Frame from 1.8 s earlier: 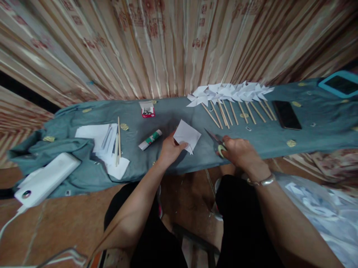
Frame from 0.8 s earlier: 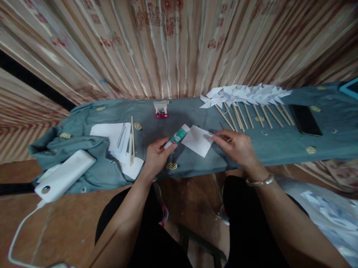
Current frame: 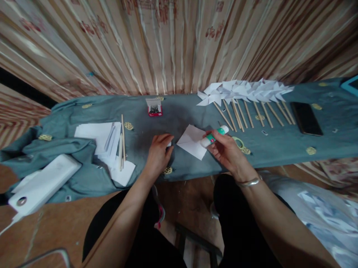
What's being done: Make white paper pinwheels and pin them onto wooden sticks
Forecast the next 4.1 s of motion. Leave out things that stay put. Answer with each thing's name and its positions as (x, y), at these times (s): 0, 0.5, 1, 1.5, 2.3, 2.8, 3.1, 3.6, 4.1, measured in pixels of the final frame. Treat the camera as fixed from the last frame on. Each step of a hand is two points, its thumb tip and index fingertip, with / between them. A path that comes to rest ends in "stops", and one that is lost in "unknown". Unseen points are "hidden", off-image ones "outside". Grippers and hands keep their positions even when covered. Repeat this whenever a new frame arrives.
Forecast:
green and white glue stick: (214, 136) (212, 131) (208, 128) (201, 129) (203, 133) (202, 131) (200, 132) (204, 132) (217, 120)
white glue stick cap: (169, 144) (167, 137) stops
left hand: (170, 145)/(174, 137) (201, 162)/(202, 147) (201, 164)/(200, 149) (201, 163)/(200, 149) (201, 163)/(200, 149) (201, 163)/(200, 149) (200, 164)/(200, 149) (201, 165)/(200, 149) (203, 164)/(200, 146)
right hand: (211, 130)/(209, 134) (203, 135)/(206, 130) (198, 135)/(204, 135) (193, 136)/(198, 134) (195, 141)/(200, 138) (194, 138)/(200, 137) (192, 140)/(197, 138) (196, 140)/(201, 137) (211, 121)/(212, 125)

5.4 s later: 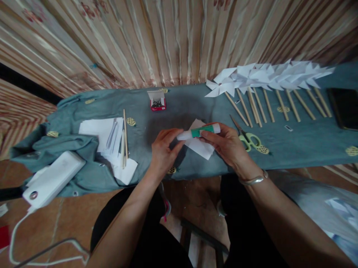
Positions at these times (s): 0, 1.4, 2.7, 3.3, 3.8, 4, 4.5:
white paper square for pinwheel: (200, 141) (204, 138) (201, 134) (200, 134) (201, 133) (201, 133) (202, 140)
green and white glue stick: (201, 132) (166, 136) stops
white glue stick cap: (182, 136) (155, 142) stops
left hand: (184, 140)/(184, 131) (202, 156)/(203, 151) (201, 148)/(203, 146) (200, 146)/(202, 145) (202, 147)/(203, 144) (202, 146)/(202, 144) (193, 149)/(198, 145)
right hand: (202, 133)/(204, 131) (218, 153)/(210, 148) (207, 141)/(205, 142) (211, 145)/(200, 138) (208, 144)/(197, 138) (209, 146)/(199, 138) (225, 149)/(215, 142)

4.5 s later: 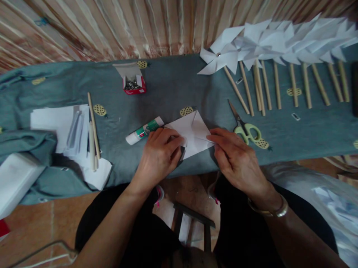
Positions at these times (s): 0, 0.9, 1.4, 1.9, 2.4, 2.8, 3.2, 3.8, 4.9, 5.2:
white paper square for pinwheel: (190, 136) (191, 141) (192, 143) (191, 143) (190, 143) (191, 142) (192, 141) (192, 140) (196, 148) (195, 146)
left hand: (179, 146)/(185, 142) (192, 163)/(194, 161) (192, 167)/(199, 158) (193, 167)/(198, 162) (193, 168)/(198, 162) (194, 168)/(199, 163) (194, 167)/(196, 162) (177, 151)/(184, 149) (194, 168)/(195, 167) (195, 169)/(202, 162)
right hand: (217, 147)/(205, 138) (209, 158)/(205, 155) (200, 152)/(198, 151) (198, 150)/(196, 151) (198, 150)/(196, 150) (199, 151)/(192, 150) (197, 160)/(186, 152) (219, 150)/(205, 140) (206, 157)/(204, 158) (204, 155)/(202, 156)

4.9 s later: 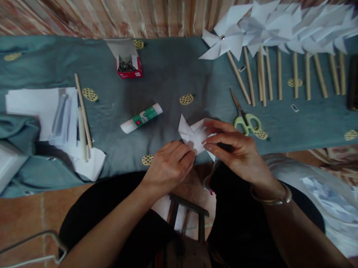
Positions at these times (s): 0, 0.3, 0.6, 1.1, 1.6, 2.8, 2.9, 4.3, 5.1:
left hand: (194, 157)/(194, 156) (194, 159)/(202, 151) (195, 159)/(201, 153) (196, 159)/(201, 155) (196, 159)/(201, 155) (186, 148)/(189, 145) (180, 143)/(184, 138) (192, 161)/(197, 154) (195, 162)/(202, 156)
right hand: (207, 146)/(204, 147) (204, 144)/(202, 146) (204, 143)/(201, 144) (203, 143)/(201, 142) (204, 144)/(198, 142) (224, 142)/(209, 131) (227, 141)/(212, 131) (210, 148)/(206, 150) (203, 144)/(197, 140)

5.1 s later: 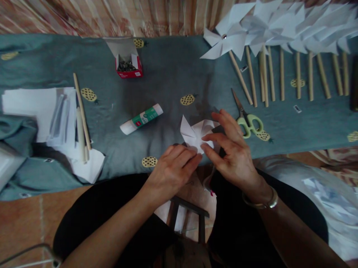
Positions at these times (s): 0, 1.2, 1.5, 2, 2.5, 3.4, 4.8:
left hand: (197, 164)/(203, 158) (197, 163)/(201, 158) (200, 162)/(204, 155) (201, 163)/(204, 154) (202, 162)/(204, 154) (200, 163)/(202, 155) (201, 146)/(187, 123)
right hand: (205, 145)/(199, 141) (208, 152)/(194, 143) (210, 153)/(195, 143) (212, 154)/(196, 143) (214, 151)/(200, 140) (220, 147)/(229, 117) (226, 143)/(248, 101)

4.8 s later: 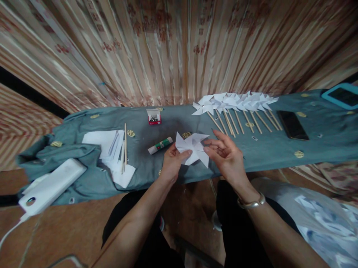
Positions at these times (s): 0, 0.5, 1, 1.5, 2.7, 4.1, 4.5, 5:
white paper square for pinwheel: (193, 149) (135, 128) (121, 127) (122, 127) (122, 127) (184, 136) (195, 143) (196, 144)
small metal thumbtack: hidden hidden hidden hidden (156, 112) hidden (200, 149) (198, 149)
left hand: (195, 151)/(188, 143) (137, 131)/(132, 126) (124, 129)/(119, 127) (125, 129)/(121, 125) (126, 130)/(121, 126) (185, 139)/(183, 136) (196, 147)/(194, 145) (198, 148)/(196, 148)
right hand: (205, 148)/(213, 132) (181, 133)/(178, 134) (153, 117)/(153, 118) (150, 116)/(151, 118) (154, 111)/(159, 117) (206, 153)/(205, 156) (203, 150)/(201, 151) (201, 150)/(200, 150)

